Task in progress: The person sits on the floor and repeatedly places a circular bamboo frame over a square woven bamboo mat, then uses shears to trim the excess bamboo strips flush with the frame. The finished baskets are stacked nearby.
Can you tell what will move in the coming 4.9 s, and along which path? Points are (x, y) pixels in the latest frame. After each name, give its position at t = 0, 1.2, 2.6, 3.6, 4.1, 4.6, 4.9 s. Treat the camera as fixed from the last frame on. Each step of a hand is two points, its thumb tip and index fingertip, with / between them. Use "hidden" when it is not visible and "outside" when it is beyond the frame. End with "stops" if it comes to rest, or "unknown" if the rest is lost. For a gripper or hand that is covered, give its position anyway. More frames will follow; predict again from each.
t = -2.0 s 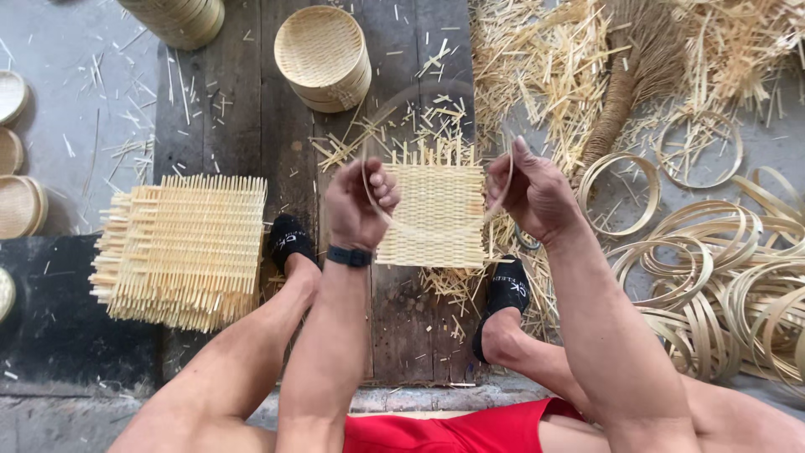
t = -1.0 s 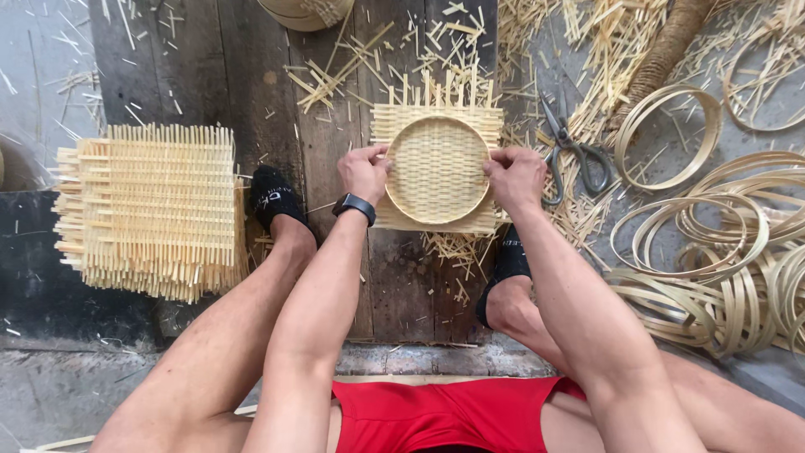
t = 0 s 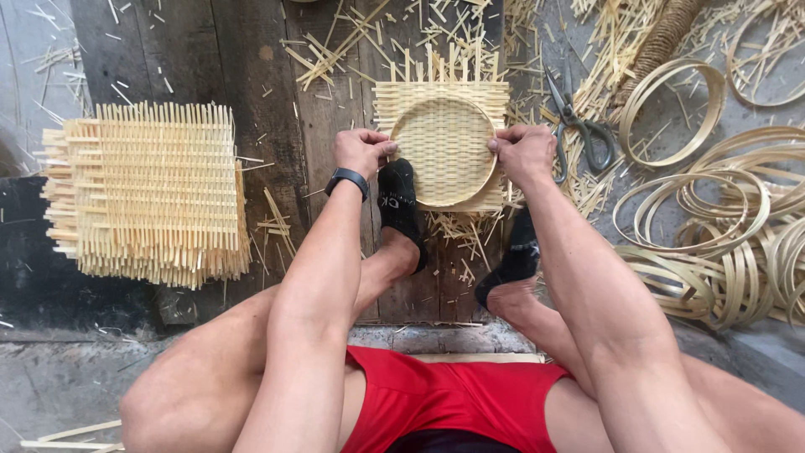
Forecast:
large metal shears: (571, 123) (571, 123) (544, 135) (524, 173) (501, 147) (505, 144) (501, 140)
left hand: (396, 140)/(392, 135) (438, 97)/(437, 96) (466, 163)/(422, 115) (464, 173)/(438, 124) (464, 189)/(455, 128) (452, 198)/(465, 134) (464, 179)/(443, 125)
right hand: (491, 140)/(498, 135) (442, 121)/(441, 94) (539, 168)/(556, 155) (512, 183)/(545, 181) (525, 158)/(546, 147) (535, 142)/(548, 144) (522, 149)/(548, 141)

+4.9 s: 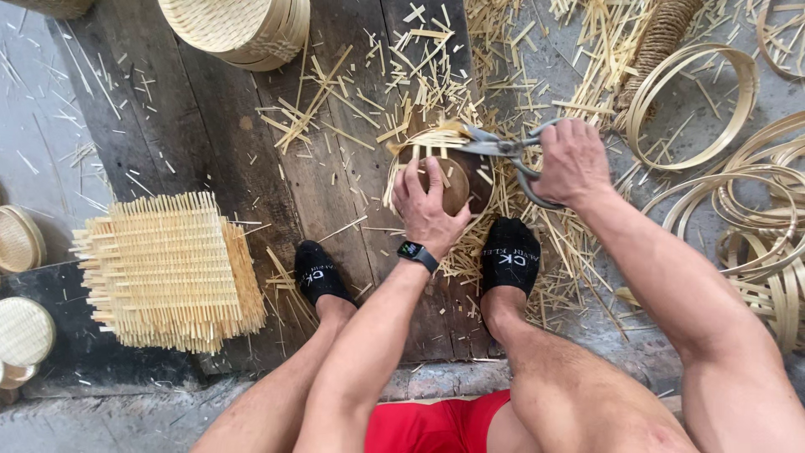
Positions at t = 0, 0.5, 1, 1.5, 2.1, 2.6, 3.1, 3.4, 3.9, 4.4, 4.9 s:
round bamboo hoop frame: (441, 185) (442, 182) (437, 187) (439, 183) (444, 187) (440, 188) (439, 189) (442, 194) (443, 200) stops
woven bamboo mat: (441, 185) (442, 182) (437, 187) (439, 183) (444, 187) (440, 188) (439, 189) (442, 194) (443, 200) stops
large metal shears: (511, 148) (508, 146) (517, 146) (516, 148) (500, 149) (505, 148) (512, 149) (496, 148) (497, 157) (541, 140) (537, 136)
round dark wooden mold: (443, 185) (443, 183) (438, 187) (440, 183) (445, 187) (441, 188) (440, 189) (443, 194) (444, 202) stops
left hand: (468, 203)/(432, 154) (447, 219)/(448, 158) (455, 218)/(441, 154) (465, 204)/(416, 147) (455, 223)/(463, 157) (468, 213)/(449, 152) (458, 229)/(465, 164) (458, 230)/(476, 177) (439, 245)/(480, 211) (467, 241)/(474, 191) (459, 245)/(479, 203)
right hand: (532, 160)/(561, 147) (542, 146)/(556, 144) (550, 144)/(567, 148) (546, 144)/(564, 145) (534, 151)/(553, 142) (531, 151)/(553, 143) (542, 144)/(558, 144) (528, 146)/(541, 138) (521, 157)/(545, 146) (541, 160)/(572, 151) (542, 159)/(574, 146)

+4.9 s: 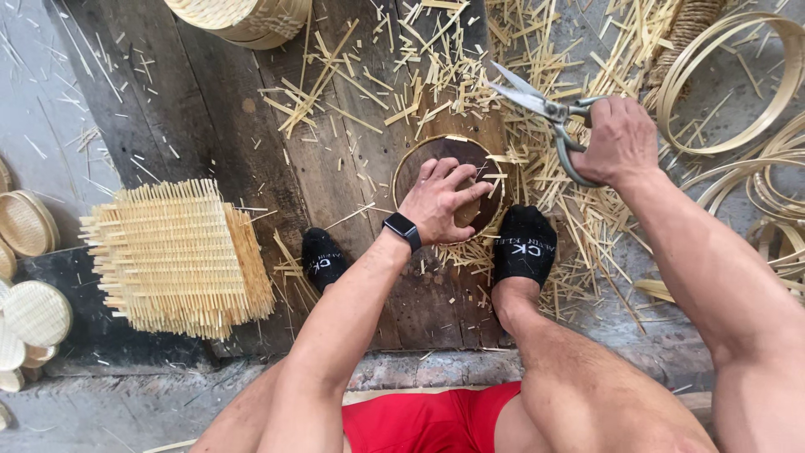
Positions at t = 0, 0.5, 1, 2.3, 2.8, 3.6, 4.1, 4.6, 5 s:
round bamboo hoop frame: (449, 189) (448, 188) (452, 187) (460, 191) (460, 183) (471, 167) (441, 183) (397, 175) (413, 97)
woven bamboo mat: (449, 189) (448, 188) (452, 187) (460, 191) (460, 183) (467, 164) (441, 183) (400, 175) (413, 97)
large metal shears: (555, 113) (528, 152) (591, 93) (596, 85) stops
round dark wooden mold: (450, 190) (449, 189) (452, 190) (460, 193) (459, 182) (483, 174) (473, 190) (536, 194) (510, 208)
left hand: (469, 231)/(490, 187) (470, 229)/(491, 185) (447, 155)/(424, 129) (421, 202)/(420, 202) (417, 198)/(425, 202) (442, 205)/(433, 175) (411, 156)/(420, 151) (407, 157)/(390, 153) (405, 160)/(421, 146)
right hand: (559, 139)/(595, 125) (550, 158)/(575, 146) (577, 137)/(620, 108) (532, 175)/(533, 176) (499, 196)/(496, 199) (469, 206)/(505, 158) (479, 219)/(501, 165) (577, 193)/(543, 181) (544, 206)/(521, 189)

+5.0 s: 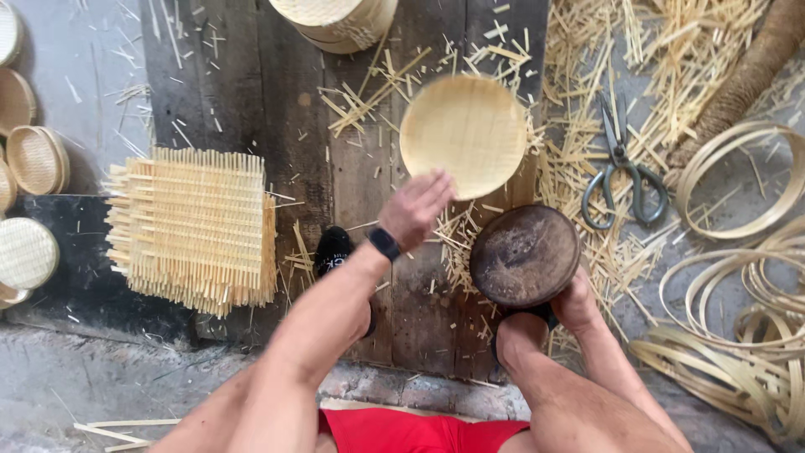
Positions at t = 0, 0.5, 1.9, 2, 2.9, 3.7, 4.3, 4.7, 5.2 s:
round bamboo hoop frame: (463, 136) outside outside outside stops
woven bamboo mat: (463, 136) outside outside outside stops
round dark wooden mold: (525, 255) (532, 257) (510, 234) (500, 215) (630, 254) outside (744, 283) (466, 184) (459, 185)
left hand: (438, 189)/(456, 181) (331, 0)/outside (337, 1)/outside (354, 22)/outside (389, 169)/(367, 148) (343, 190)/(334, 178) (472, 219)/(483, 210) (417, 189)/(417, 172) (278, 204)/(217, 175)
right hand: (559, 260)/(537, 240) (576, 250)/(549, 235) (540, 244)/(523, 229) (532, 227)/(514, 218) (674, 320)/(644, 261) outside (671, 317)/(640, 270) (525, 196)/(519, 178) (489, 216)/(483, 217)

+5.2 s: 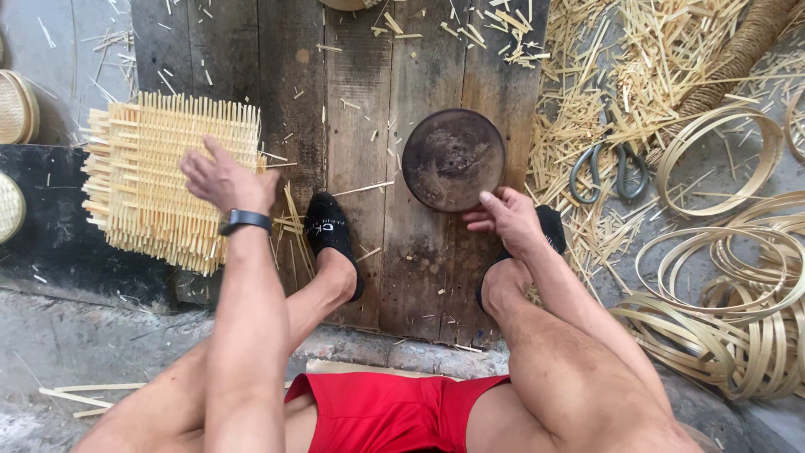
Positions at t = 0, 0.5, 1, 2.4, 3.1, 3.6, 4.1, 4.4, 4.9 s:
woven bamboo mat: (180, 174) (279, 86) (458, 159) stops
round bamboo hoop frame: hidden hidden hidden (668, 204) (501, 157) (479, 151) (457, 163) stops
left hand: (270, 169)/(209, 133) (315, 173)/(313, 141) (405, 166)/(376, 152) (518, 169)/(527, 122) (413, 94)/(412, 131) (399, 113)/(410, 134) (406, 154)/(401, 146) (406, 149)/(399, 145) (409, 156)/(401, 153)
right hand: (482, 190)/(475, 193) (539, 181)/(523, 180) (498, 177)/(505, 171) (793, 198)/(755, 194) (633, 105)/(586, 136) (574, 134)/(552, 141) (510, 153)/(516, 144) stops

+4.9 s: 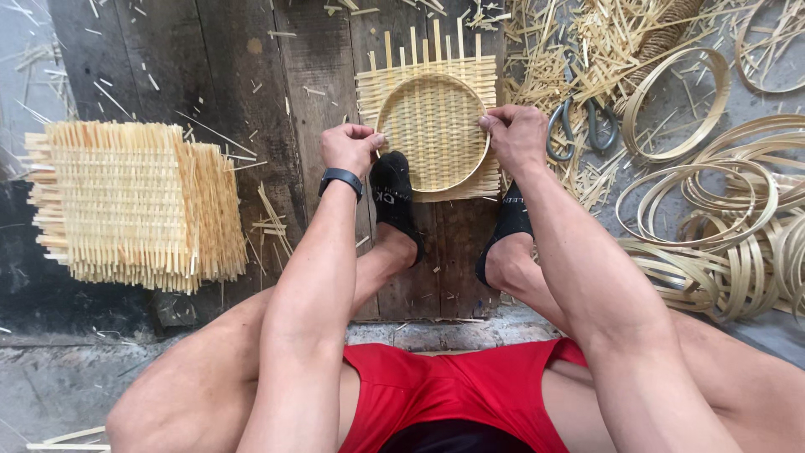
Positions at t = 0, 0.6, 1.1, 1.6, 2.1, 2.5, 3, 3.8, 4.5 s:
large metal shears: (576, 103) (576, 103) (576, 103) (576, 103) (576, 103) (576, 103) (565, 114) (508, 132) (503, 131)
round dark wooden mold: hidden hidden hidden hidden hidden (436, 120) (437, 138) (445, 147) (448, 158)
woven bamboo mat: (429, 128) (429, 128) (446, 119) (436, 133) (437, 142) (448, 113) (439, 137) (446, 147) (449, 159)
round bamboo hoop frame: (433, 133) (432, 133) (441, 131) (437, 139) (437, 143) (446, 117) (437, 138) (445, 148) (448, 158)
left hand: (381, 136)/(372, 134) (384, 141)/(374, 137) (428, 84)/(427, 73) (428, 79)/(430, 80) (437, 113)/(423, 90) (441, 156)/(452, 141) (469, 143)/(409, 104) (471, 164)/(437, 108) (450, 191)/(471, 125)
right hand: (484, 119)/(490, 113) (481, 117)/(487, 112) (413, 188)/(405, 141) (442, 84)/(459, 63) (473, 52)/(473, 73) (618, 146)/(627, 149) (548, 148)/(560, 141) (537, 147)/(554, 144) (530, 136)/(550, 131)

